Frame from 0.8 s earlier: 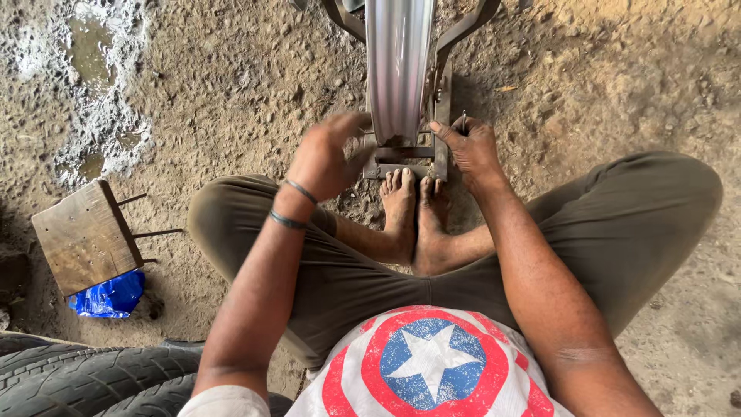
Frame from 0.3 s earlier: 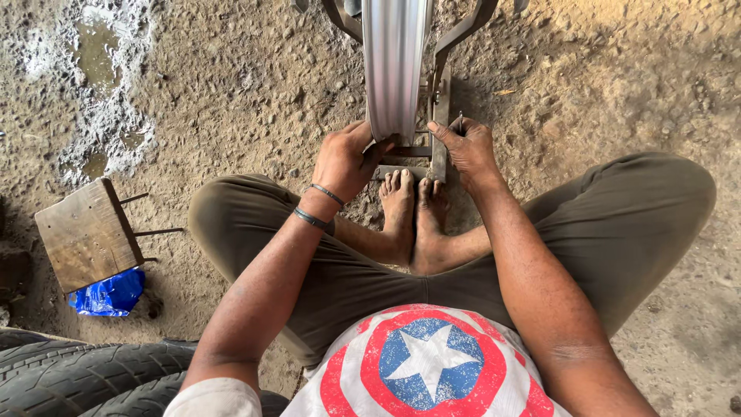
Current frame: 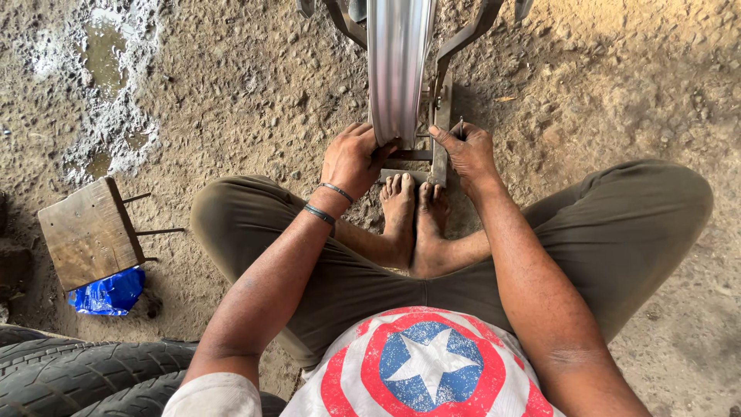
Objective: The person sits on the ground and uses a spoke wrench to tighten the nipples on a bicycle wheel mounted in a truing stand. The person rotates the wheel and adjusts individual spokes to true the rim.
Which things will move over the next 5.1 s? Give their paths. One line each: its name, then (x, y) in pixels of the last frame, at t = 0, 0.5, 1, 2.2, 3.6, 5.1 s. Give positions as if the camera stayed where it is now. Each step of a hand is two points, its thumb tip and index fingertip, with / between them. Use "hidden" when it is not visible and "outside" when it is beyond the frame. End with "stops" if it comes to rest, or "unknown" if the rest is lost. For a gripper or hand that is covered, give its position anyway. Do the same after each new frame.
silver spoked wheel rim: (398, 67) (397, 68) (398, 68) (393, 73) (392, 75) (386, 8)
left hand: (394, 145)/(390, 140) (379, 114)/(354, 65) (395, 130)/(379, 100) (393, 134)/(380, 101) (390, 140)/(382, 134) (395, 145)/(383, 120)
right hand: (433, 130)/(448, 139) (432, 131)/(444, 138) (434, 129)/(449, 140) (431, 130)/(448, 141) (431, 130)/(443, 140) (429, 124)/(421, 107)

